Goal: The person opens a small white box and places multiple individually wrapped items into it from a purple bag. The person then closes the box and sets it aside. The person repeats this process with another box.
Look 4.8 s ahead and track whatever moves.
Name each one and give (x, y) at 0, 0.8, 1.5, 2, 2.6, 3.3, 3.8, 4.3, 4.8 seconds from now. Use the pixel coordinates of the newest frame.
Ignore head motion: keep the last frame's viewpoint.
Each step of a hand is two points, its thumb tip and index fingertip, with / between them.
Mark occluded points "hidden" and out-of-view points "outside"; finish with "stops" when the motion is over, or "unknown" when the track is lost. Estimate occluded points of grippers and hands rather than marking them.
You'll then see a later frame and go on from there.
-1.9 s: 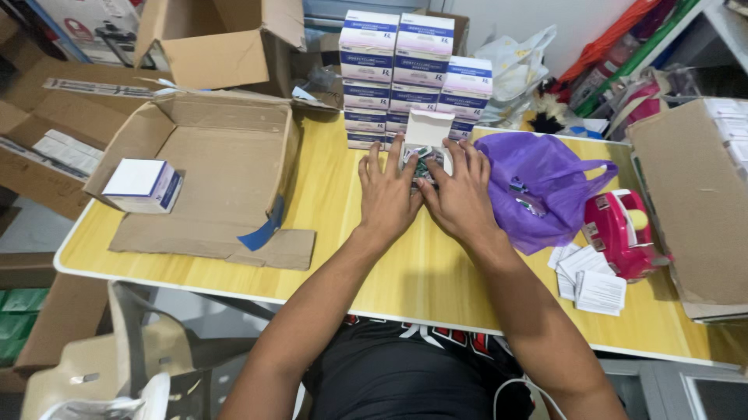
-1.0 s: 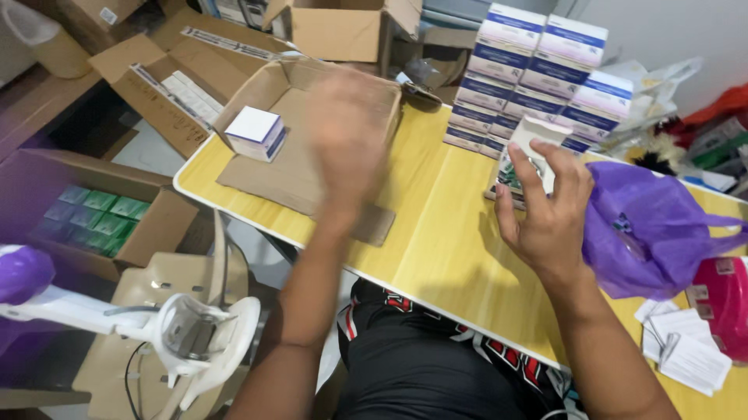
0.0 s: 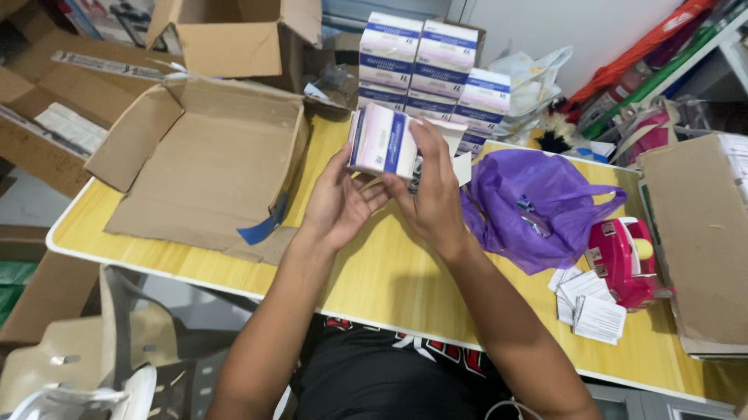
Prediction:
small white and blue medicine box: (383, 142) (323, 175) stops
purple plastic bag: (532, 208) (532, 208) (531, 196) (542, 187) (578, 166) (560, 188) (569, 189) (587, 188) (590, 195)
bunch of green and silver packets: hidden hidden hidden hidden hidden hidden (547, 186) (549, 181) (562, 191)
bunch of green and silver packets: hidden hidden hidden hidden hidden hidden hidden (580, 181) (592, 192)
left hand: (345, 150)/(371, 148) (395, 182)/(397, 153) (534, 195)/(545, 187) (534, 184)/(545, 166) (531, 169)/(551, 141) (532, 181)/(542, 171) (532, 190)/(546, 172) (567, 188)/(560, 177) (562, 185)/(566, 174)
right hand: (385, 173)/(415, 122) (444, 175)/(443, 166) (538, 196)/(543, 196) (565, 179)/(568, 168) (584, 168)/(627, 143) (545, 202)/(552, 187) (554, 196)/(556, 184) (571, 182)/(572, 175) (576, 181)/(579, 169)

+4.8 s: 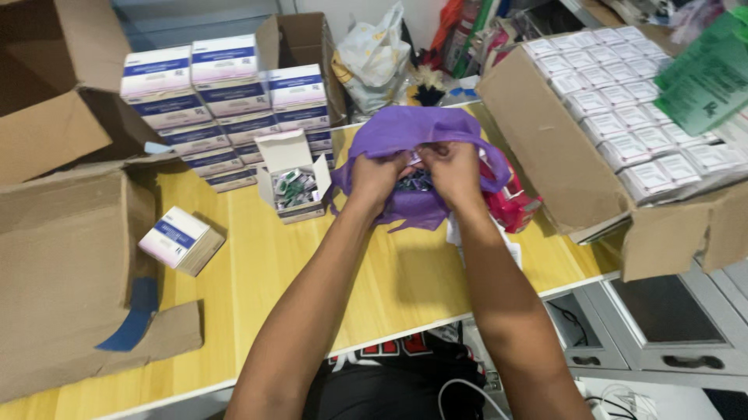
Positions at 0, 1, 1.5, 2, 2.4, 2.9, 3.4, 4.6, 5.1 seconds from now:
bunch of green and silver packets: (413, 157) (398, 175) (264, 183) (216, 254) (261, 185) (235, 221) (238, 200) hidden hidden
bunch of green and silver packets: (437, 149) (452, 138) (394, 198) (281, 178) (306, 160) (282, 186) hidden hidden hidden
left hand: (410, 152)/(410, 140) (404, 170)/(404, 169) (263, 176)/(258, 172) (248, 252)/(238, 249) (272, 187)/(260, 180) (262, 222)/(249, 211) (254, 194)/(243, 183) (260, 193)/(252, 177) (232, 207)/(235, 194)
right hand: (419, 144)/(417, 132) (432, 132)/(429, 129) (397, 198)/(387, 196) (289, 179)/(274, 174) (303, 165)/(292, 154) (287, 188)/(270, 171) (297, 178)/(283, 167) (282, 199)/(281, 170) (301, 195)/(302, 159)

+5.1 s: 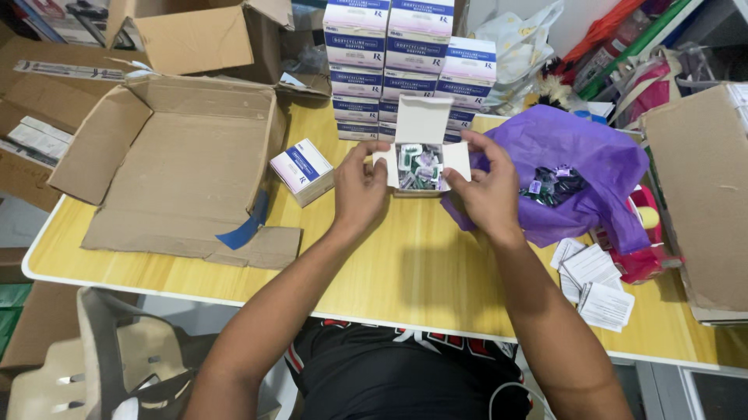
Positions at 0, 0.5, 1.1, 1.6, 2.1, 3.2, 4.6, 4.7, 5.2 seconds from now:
small white and blue medicine box: (420, 167) (419, 180) (418, 181) (422, 176) (423, 175) (423, 175) (430, 177) stops
purple plastic bag: (561, 173) (561, 173) (561, 173) (561, 173) (551, 167) (548, 164) (566, 175) stops
bunch of green and silver packets: hidden hidden hidden hidden hidden (538, 155) (435, 138) (429, 136) (403, 164)
left hand: (381, 160)/(386, 149) (396, 166)/(385, 147) (407, 176)/(397, 146) (415, 169)/(391, 133) (529, 176)/(539, 149) (547, 167)/(544, 159) (445, 146)/(449, 133) (434, 148)/(438, 137) (409, 175)/(414, 159)
right hand: (446, 169)/(461, 135) (443, 173)/(464, 147) (435, 181)/(445, 168) (479, 156)/(483, 155) (570, 163)/(588, 137) (577, 161)/(588, 150) (438, 214)/(423, 187) (437, 216)/(418, 187) (437, 154)/(440, 143)

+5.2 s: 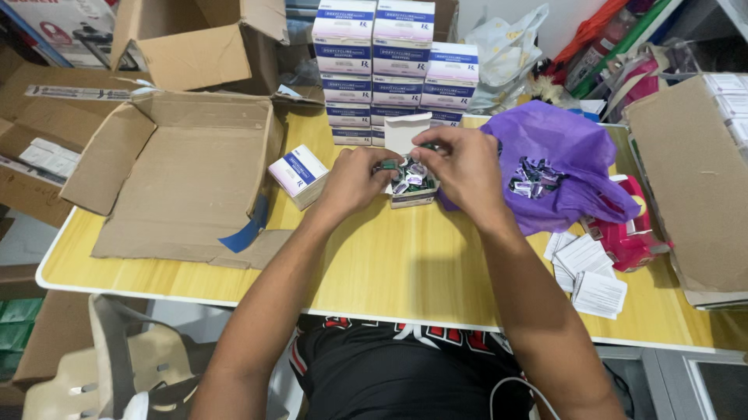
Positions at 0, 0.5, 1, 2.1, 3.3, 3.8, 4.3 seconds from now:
small white and blue medicine box: (411, 178) (408, 177) (410, 179) (414, 179) (400, 185) (401, 194) (397, 187)
bunch of green and silver packets: (388, 166) (401, 142) (390, 150) hidden hidden hidden hidden
left hand: (394, 175)/(398, 160) (404, 152)/(408, 135) (398, 158)/(398, 143) (423, 124)/(409, 109) (378, 171)/(374, 151) (379, 180)/(392, 172) (389, 187)/(391, 170)
right hand: (418, 153)/(420, 142) (429, 165)/(425, 156) (409, 152)/(416, 121) (425, 137)/(423, 117) (422, 165)/(428, 161) (420, 180)/(414, 158) (410, 204)/(410, 185)

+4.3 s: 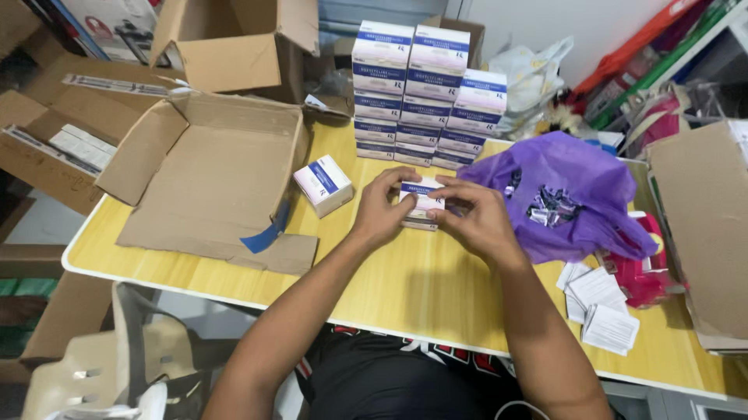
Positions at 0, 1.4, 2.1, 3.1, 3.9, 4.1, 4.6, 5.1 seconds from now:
small white and blue medicine box: (421, 202) (437, 195) (494, 61) (492, 68) stops
small white and blue medicine box: (324, 186) (324, 186) (324, 186) (409, 220) (427, 211) (427, 210) (426, 203) (420, 202)
left hand: (413, 202)/(415, 186) (430, 223)/(437, 189) (416, 95)/(415, 44) (401, 245)/(404, 198) (426, 233)/(426, 179) (433, 231)/(430, 184) (431, 227)/(399, 179) (426, 224)/(392, 175)
right hand: (433, 219)/(434, 202) (447, 220)/(450, 210) (508, 97)/(513, 68) (412, 241)/(417, 191) (430, 220)/(436, 175) (447, 213)/(450, 168) (474, 194)/(463, 181) (451, 216)/(453, 212)

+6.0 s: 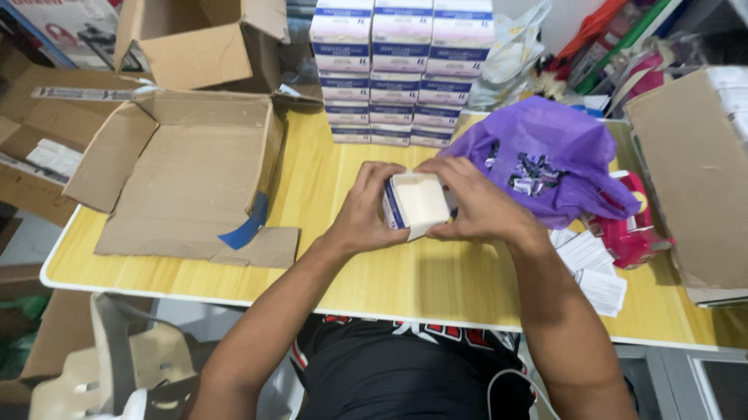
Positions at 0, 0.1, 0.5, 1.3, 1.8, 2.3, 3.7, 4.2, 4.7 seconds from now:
small white and blue medicine box: (416, 203) (419, 199) (405, 218) (401, 187) stops
purple plastic bag: (543, 160) (543, 160) (543, 160) (543, 160) (543, 160) (567, 142) (556, 147) (593, 154) (475, 233)
left hand: (411, 227)/(401, 166) (407, 232)/(404, 167) (383, 182)/(376, 155) (379, 168)/(371, 151) (466, 168)/(471, 153) (522, 151)/(534, 106) (547, 170)/(550, 156) (567, 194)/(537, 136) (449, 257)/(459, 230)
right hand: (435, 233)/(418, 169) (437, 230)/(421, 173) (424, 229)/(395, 191) (424, 175)/(427, 155) (550, 136)/(545, 127) (599, 159)/(632, 97) (602, 119)/(597, 98) (656, 121)/(649, 85) (519, 239)/(530, 174)

